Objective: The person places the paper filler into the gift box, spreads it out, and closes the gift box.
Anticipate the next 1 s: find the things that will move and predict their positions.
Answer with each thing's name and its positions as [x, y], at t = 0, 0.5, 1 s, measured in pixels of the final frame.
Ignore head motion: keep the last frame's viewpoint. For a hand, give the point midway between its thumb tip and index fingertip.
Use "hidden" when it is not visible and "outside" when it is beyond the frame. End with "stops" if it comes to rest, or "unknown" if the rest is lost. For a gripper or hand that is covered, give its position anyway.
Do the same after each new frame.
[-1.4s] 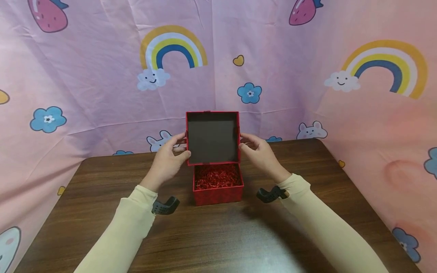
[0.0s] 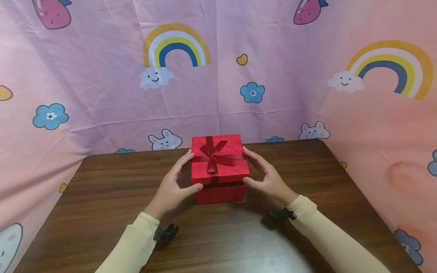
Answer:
red gift box lid with ribbon bow: [218, 159] [220, 163] [219, 168]
left hand: [192, 168] [195, 175] [194, 180]
right hand: [237, 164] [236, 171] [234, 174]

